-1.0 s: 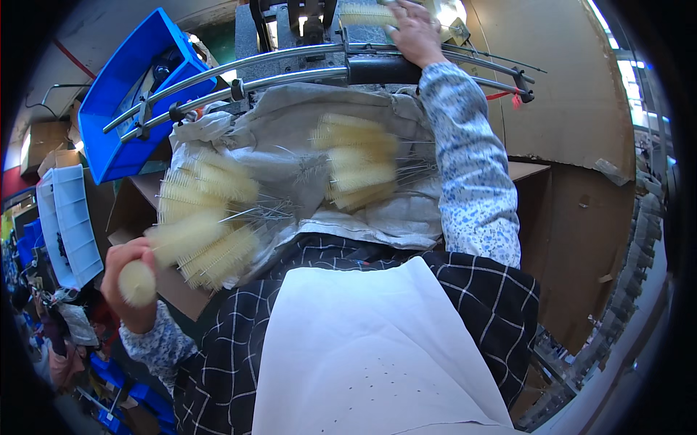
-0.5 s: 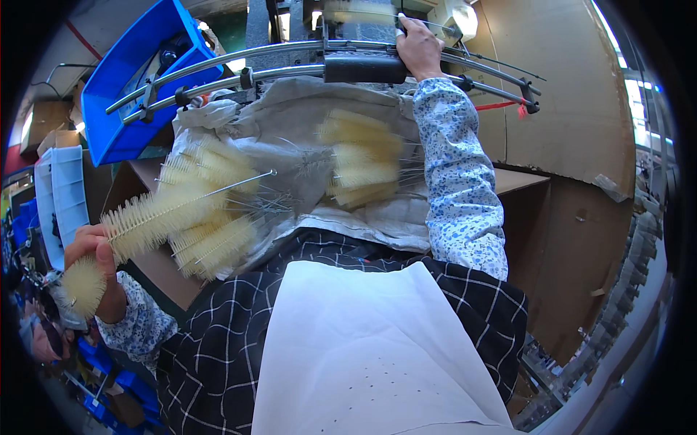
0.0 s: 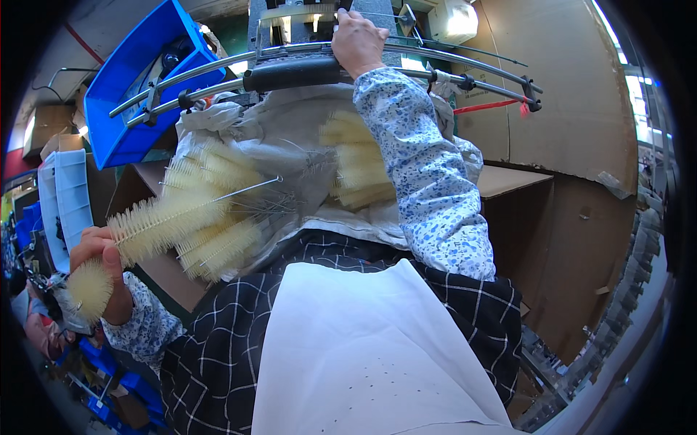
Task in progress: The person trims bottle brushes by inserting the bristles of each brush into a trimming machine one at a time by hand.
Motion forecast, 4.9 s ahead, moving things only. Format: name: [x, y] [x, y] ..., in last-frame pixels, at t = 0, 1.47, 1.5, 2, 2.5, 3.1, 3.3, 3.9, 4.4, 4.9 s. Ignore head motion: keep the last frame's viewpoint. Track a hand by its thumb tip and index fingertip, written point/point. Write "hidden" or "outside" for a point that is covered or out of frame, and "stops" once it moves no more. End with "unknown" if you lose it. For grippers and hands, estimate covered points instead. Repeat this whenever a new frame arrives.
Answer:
yellow bottle brush: [300, 12] [377, 180] stops
yellow bottle brush: [163, 223] [311, 73] [340, 44] [373, 21] [372, 14] [384, 16] [377, 15] [306, 10] [378, 13] [417, 24]
yellow bottle brush: [88, 290] [168, 169] [173, 158] [186, 170] [196, 168] [193, 172] [127, 185] [76, 234] [72, 237] [90, 156]
yellow bottle brush: [231, 174] [231, 174] [231, 174] [231, 174] [232, 177] [229, 172] [193, 161] [155, 185] [156, 182] [188, 156]
sliding carriage with black grip: [292, 74] [389, 71] [389, 71] [389, 71] [389, 71] [395, 71] [383, 71] [301, 72] [385, 69] [396, 71]
left hand: [109, 249]/[104, 242] [184, 173]/[176, 144] [177, 172]/[172, 143] [181, 186]/[191, 174] [195, 176]/[198, 170] [179, 180]/[182, 164] [135, 184]/[134, 173] [96, 200]/[92, 203] [100, 197]/[96, 199] [136, 145]/[134, 142]
right hand: [346, 27]/[344, 15] [345, 102]/[327, 81] [374, 67]/[356, 51] [397, 29]/[391, 19] [392, 24]/[386, 10] [423, 37]/[426, 21] [414, 34]/[416, 18] [348, 24]/[349, 16] [416, 32]/[416, 19] [472, 50]/[465, 39]

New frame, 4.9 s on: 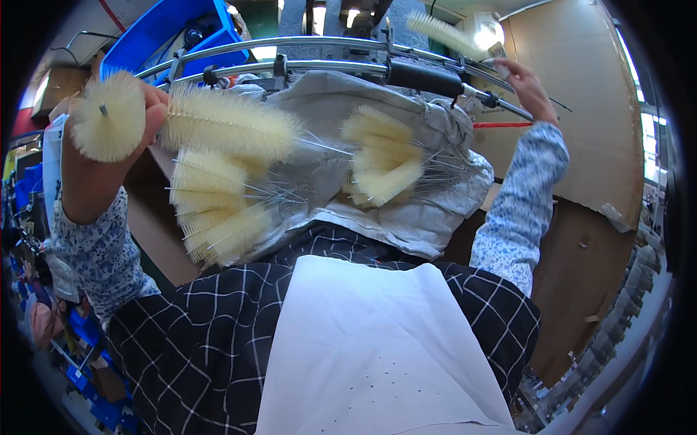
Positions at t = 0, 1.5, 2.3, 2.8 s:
yellow bottle brush: [444, 34] [367, 137] stops
yellow bottle brush: [108, 116] [159, 166] [50, 203] [49, 199]
yellow bottle brush: [231, 125] [404, 23] [401, 17] [338, 4]
yellow bottle brush: [209, 177] [208, 174] [153, 158] [154, 155]
sliding carriage with black grip: [425, 78] [425, 78] [405, 75] [325, 64]
left hand: [159, 112]/[157, 108] [170, 169]/[168, 166] [78, 166]/[80, 158] [80, 164]/[81, 154]
right hand: [496, 67]/[489, 56] [422, 34]/[421, 24] [436, 40]/[442, 28] [380, 27]/[381, 17]

